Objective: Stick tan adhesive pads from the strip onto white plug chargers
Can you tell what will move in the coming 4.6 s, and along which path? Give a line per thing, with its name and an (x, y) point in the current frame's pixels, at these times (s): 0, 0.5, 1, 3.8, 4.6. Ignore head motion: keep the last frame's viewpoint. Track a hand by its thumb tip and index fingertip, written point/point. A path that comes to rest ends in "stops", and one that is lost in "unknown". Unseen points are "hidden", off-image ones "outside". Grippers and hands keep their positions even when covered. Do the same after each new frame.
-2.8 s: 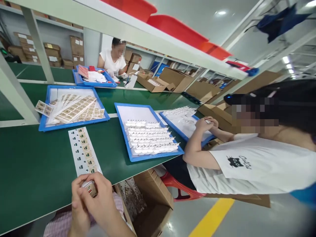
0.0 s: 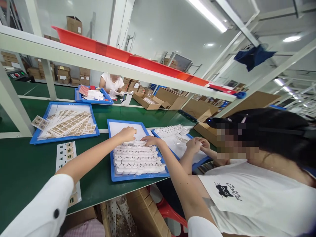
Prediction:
left hand: (137, 139)/(135, 135) (141, 147)/(139, 144) (143, 147)/(141, 144) (114, 207)/(124, 197) (69, 199)/(73, 184)

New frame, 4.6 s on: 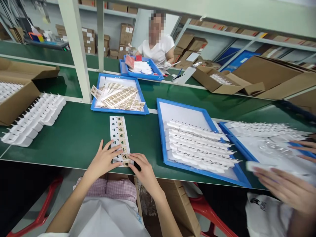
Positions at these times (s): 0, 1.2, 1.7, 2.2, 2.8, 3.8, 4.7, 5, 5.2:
white plug charger: hidden hidden hidden (75, 134) (126, 175) (131, 172) (129, 175) stops
tan adhesive pad: hidden (91, 153) (110, 156) (136, 160) (144, 169) (152, 160) (133, 179) stops
left hand: (122, 163)/(124, 152) (113, 155)/(114, 143) (55, 121)/(48, 118) (77, 135)/(74, 129) (135, 185)/(134, 168) (137, 182)/(133, 164) (129, 187)/(137, 171) stops

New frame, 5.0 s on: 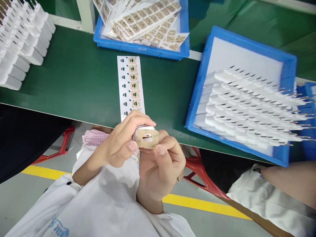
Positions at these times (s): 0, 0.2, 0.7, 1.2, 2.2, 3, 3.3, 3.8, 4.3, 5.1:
white plug charger: (144, 134) (144, 133) (144, 132) (144, 132) (134, 128) (142, 137) (167, 137) (315, 147) (289, 138) hidden
tan adhesive pad: (148, 138) (148, 137) (147, 136) (145, 134) (135, 131) (143, 140) hidden hidden hidden hidden
left hand: (143, 148)/(158, 129) (143, 147)/(158, 129) (147, 148)/(159, 128) (149, 143)/(157, 127) (103, 134)/(133, 116) (143, 136)/(144, 123) (157, 137)/(168, 127) (119, 98)/(121, 94) (120, 100)/(122, 97) (127, 105)/(128, 93)
right hand: (156, 142)/(153, 156) (157, 140)/(153, 155) (154, 138)/(153, 153) (151, 136)/(151, 149) (128, 127)/(144, 136) (165, 129)/(149, 131) (193, 143)/(173, 126) outside (294, 136)/(290, 134) outside

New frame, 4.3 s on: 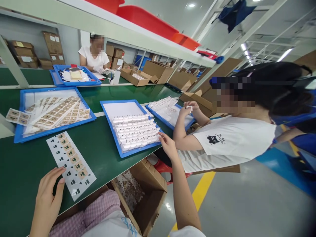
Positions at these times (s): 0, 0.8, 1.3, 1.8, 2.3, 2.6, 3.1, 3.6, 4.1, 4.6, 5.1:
white plug charger: hidden hidden hidden hidden hidden hidden outside outside (77, 202) (81, 201) (92, 201)
tan adhesive pad: hidden hidden (78, 182) (78, 182) (78, 184) (77, 189) (75, 193) (72, 207) (74, 186) (84, 185) (88, 174)
left hand: (62, 178)/(65, 171) (72, 176)/(70, 163) (78, 186)/(77, 169) (84, 183)/(86, 171) (85, 186)/(85, 170) (88, 187)/(87, 170) outside outside (85, 209)/(72, 197) (96, 204)/(85, 188) (101, 205)/(91, 190)
right hand: (157, 134)/(158, 133) (166, 134)/(161, 136) (84, 176)/(79, 170) (87, 179)/(82, 175) (87, 177)/(87, 182) (90, 180)/(90, 186) (90, 186)/(95, 188) (86, 196)/(92, 200) (89, 181)/(95, 197) (99, 181)/(104, 197) (103, 170)/(109, 183)

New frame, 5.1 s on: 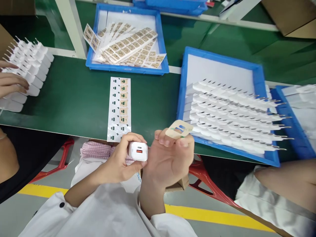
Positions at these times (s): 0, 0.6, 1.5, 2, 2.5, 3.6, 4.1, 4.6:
white plug charger: (138, 151) (133, 147) (133, 148) (135, 145) (131, 140) (144, 185) (128, 184) (138, 163)
tan adhesive pad: (179, 130) (131, 152) (130, 151) (130, 146) (140, 142) outside (134, 227) (150, 188)
left hand: (146, 161)/(141, 142) (136, 165)/(137, 141) (137, 165)/(140, 143) (137, 153)/(142, 140) (132, 140)/(137, 136) unknown
right hand: (179, 135)/(171, 152) (144, 153)/(144, 165) (144, 153)/(145, 166) (145, 149)/(145, 163) (138, 140)/(142, 139) (133, 185)/(152, 188) (124, 177)/(144, 193) (146, 159)/(144, 167)

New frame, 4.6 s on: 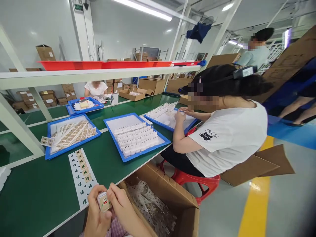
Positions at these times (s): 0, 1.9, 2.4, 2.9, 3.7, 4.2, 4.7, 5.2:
white backing strip of tan pads: (83, 176) (83, 176) (83, 176) (85, 176) (84, 181) (85, 182) (85, 182) (88, 182)
left hand: (104, 206)/(99, 189) (73, 189)/(77, 184) (67, 190)/(71, 187) (85, 185)/(84, 173) (88, 187)/(88, 175) (89, 189)/(89, 179) (90, 189)/(90, 179) (93, 191)/(90, 177)

